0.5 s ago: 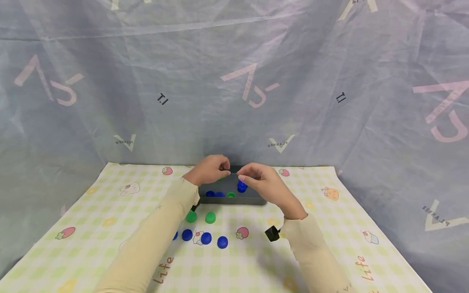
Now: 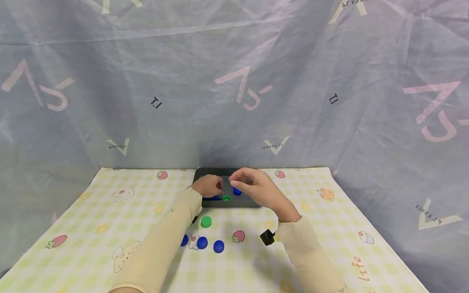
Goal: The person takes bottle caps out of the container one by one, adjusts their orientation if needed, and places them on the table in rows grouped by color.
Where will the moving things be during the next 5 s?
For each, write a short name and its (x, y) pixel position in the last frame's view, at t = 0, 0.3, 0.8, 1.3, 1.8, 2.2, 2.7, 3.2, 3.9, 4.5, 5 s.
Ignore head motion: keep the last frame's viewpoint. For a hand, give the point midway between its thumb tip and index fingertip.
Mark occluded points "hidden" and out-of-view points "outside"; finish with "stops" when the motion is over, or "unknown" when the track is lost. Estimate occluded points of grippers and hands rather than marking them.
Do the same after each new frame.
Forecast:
large blue bottle cap: (217, 198) hidden hidden hidden hidden hidden hidden hidden (206, 199) (215, 204) (219, 208)
left hand: (223, 193) (222, 196) (218, 197) (211, 199) (214, 198) (214, 198) (213, 199) (214, 192) (210, 193) (217, 195) (220, 198)
right hand: (232, 183) (228, 186) (226, 189) (225, 191) (225, 191) (224, 192) (223, 193) (223, 193) (222, 192) (214, 205) (216, 210)

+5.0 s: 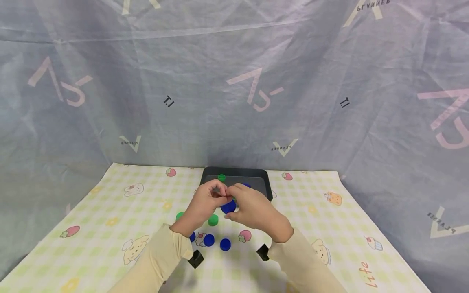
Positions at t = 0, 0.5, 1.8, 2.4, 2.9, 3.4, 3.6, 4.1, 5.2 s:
large blue bottle cap: (229, 207) (229, 207) (237, 246) (233, 243) stops
left hand: (229, 198) (228, 199) (211, 182) (212, 184) (212, 184) (208, 180) (209, 180) (227, 154) (226, 175)
right hand: (226, 209) (226, 208) (234, 247) (226, 244) (230, 241) (237, 228) (239, 226) (235, 228) (241, 223)

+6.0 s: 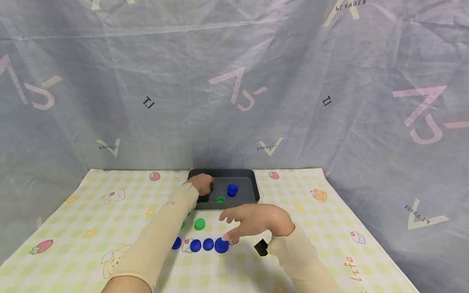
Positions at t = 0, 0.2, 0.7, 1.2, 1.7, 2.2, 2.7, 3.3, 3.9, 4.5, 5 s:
green bottle cap: hidden hidden hidden (217, 154) (209, 178) (204, 186) (212, 190) (216, 194) (216, 220) (216, 225) (216, 225)
left hand: (210, 190) (210, 190) (209, 190) (217, 159) (212, 180) (205, 189) (209, 191) (211, 188) (203, 186) stops
right hand: (222, 231) (222, 232) (221, 232) (223, 223) (223, 215) (220, 200) (215, 195) (214, 198) (214, 222) stops

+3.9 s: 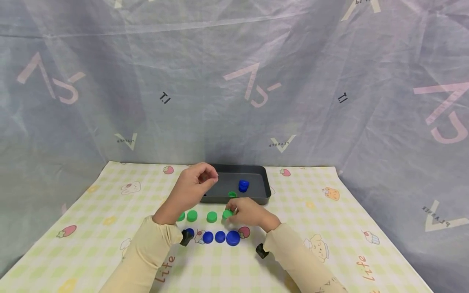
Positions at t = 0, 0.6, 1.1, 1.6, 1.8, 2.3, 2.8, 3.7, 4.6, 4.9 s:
large blue bottle cap: (244, 184) (244, 184) (244, 184) (244, 184) (244, 184) (244, 184) (244, 184) hidden (245, 180) (238, 175)
left hand: (217, 180) (219, 181) (218, 181) (217, 182) (217, 182) (241, 167) (249, 181) (245, 192) (246, 185) (239, 177)
right hand: (226, 216) (226, 222) (227, 219) (232, 207) (234, 205) (246, 192) (250, 190) (244, 196) stops

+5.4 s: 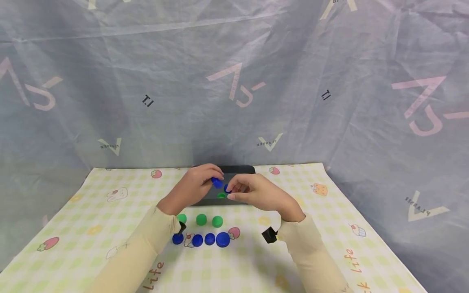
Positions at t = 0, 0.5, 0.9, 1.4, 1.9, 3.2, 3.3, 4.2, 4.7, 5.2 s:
large blue bottle cap: (216, 182) (209, 200) (213, 204) (233, 217) (238, 235) (240, 239) stops
left hand: (220, 179) (210, 198) (211, 203) (216, 210) (210, 205) (206, 186) (211, 179) (239, 180) (235, 197) (233, 197)
right hand: (229, 196) (218, 199) (214, 207) (232, 222) (237, 239) (233, 230) (232, 229) (231, 223) stops

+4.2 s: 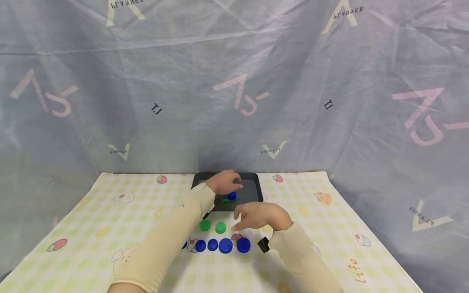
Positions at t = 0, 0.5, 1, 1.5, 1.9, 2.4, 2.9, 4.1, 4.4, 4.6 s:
blue bottle cap: (232, 195) (231, 192) (231, 188) (231, 185) (220, 159) (211, 189) (210, 202) (215, 203) (216, 205) (217, 207)
left hand: (242, 186) (239, 203) (237, 203) (232, 189) (225, 164) (220, 196) (221, 209) (224, 206) (229, 207) (231, 209)
right hand: (234, 227) (233, 230) (233, 230) (233, 230) (232, 229) (230, 229) (233, 219) (218, 206) (217, 209) (218, 212)

